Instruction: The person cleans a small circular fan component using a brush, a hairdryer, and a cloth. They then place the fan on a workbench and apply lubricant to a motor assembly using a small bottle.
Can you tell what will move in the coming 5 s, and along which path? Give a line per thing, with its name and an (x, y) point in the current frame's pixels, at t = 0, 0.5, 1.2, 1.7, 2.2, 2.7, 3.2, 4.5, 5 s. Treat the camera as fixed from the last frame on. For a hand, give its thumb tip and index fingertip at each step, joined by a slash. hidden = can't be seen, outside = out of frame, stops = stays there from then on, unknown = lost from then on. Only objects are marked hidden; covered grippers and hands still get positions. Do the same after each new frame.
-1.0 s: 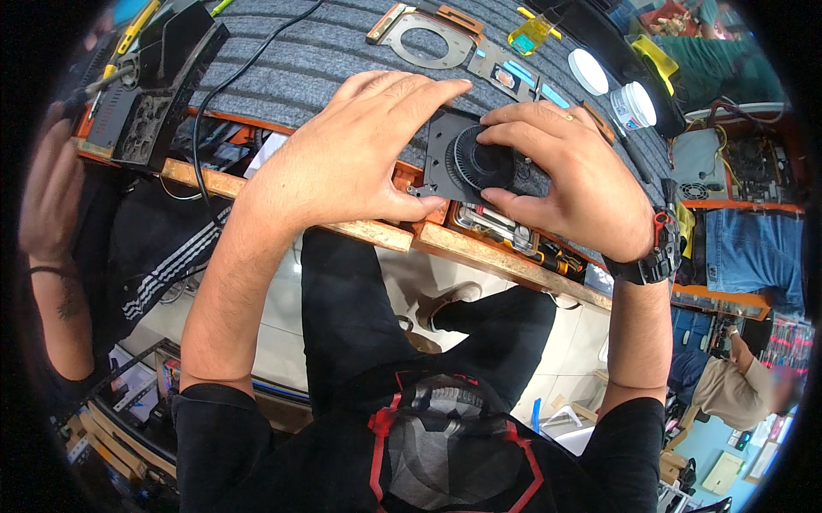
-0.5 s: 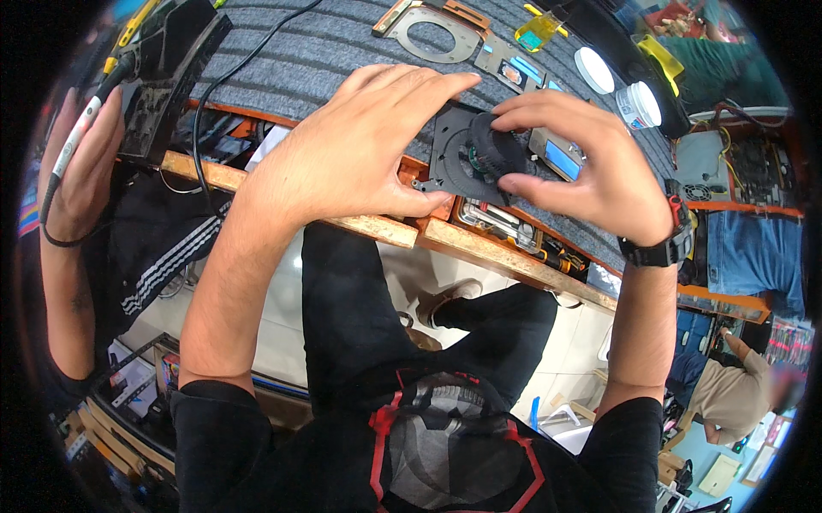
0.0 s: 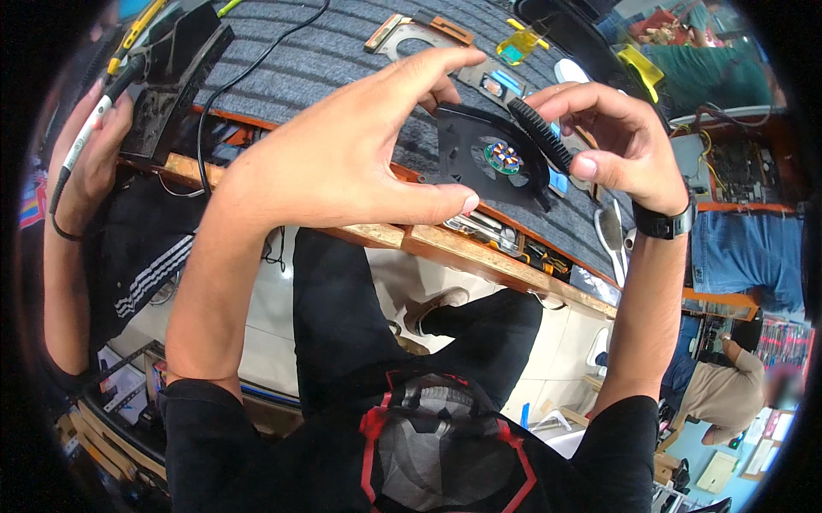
black plastic fan housing with motor: (491, 156) (622, 218) (657, 259) (471, 164) (459, 155) (460, 159) (459, 162) (532, 339) (525, 355)
round black fan impeller: (541, 136) (636, 192) (661, 229) (483, 167) (467, 156) (465, 158) (466, 162) (607, 334) (632, 347)
left hand: (448, 198)/(482, 57) (551, 263)/(630, 45) (591, 315)/(687, 71) (423, 200)/(471, 91) (414, 193)/(459, 90) (415, 193)/(460, 90) (415, 198)/(458, 90) (523, 400)/(548, 206) (496, 414)/(554, 253)
right hand: (572, 170)/(543, 113) (673, 249)/(640, 164) (673, 289)/(673, 206) (504, 179)/(491, 154) (489, 168)/(491, 162) (474, 192)/(463, 124) (470, 189)/(466, 125) (595, 369)/(631, 296) (624, 399)/(645, 274)

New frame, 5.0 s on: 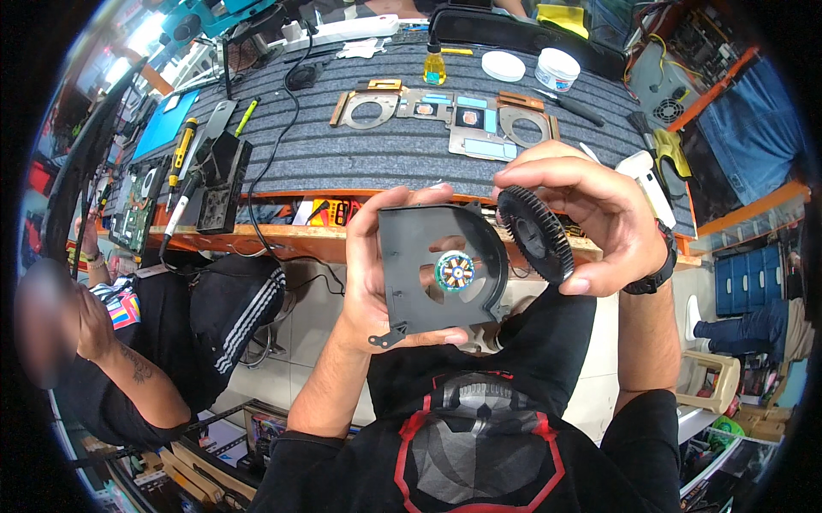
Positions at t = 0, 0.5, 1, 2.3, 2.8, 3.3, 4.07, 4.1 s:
black plastic fan housing with motor: (439, 271) (439, 256) (449, 255) stops
round black fan impeller: (534, 235) (558, 212) (526, 225) (467, 251) stops
left hand: (465, 345)/(399, 188) (477, 329)/(398, 163) (490, 330)/(413, 167) (491, 342)/(412, 181) (481, 337)/(413, 177) stops
right hand: (565, 295)/(510, 169) (616, 246)/(520, 151) (562, 276)/(504, 169) (498, 298)/(459, 208) (507, 316)/(459, 209) stops

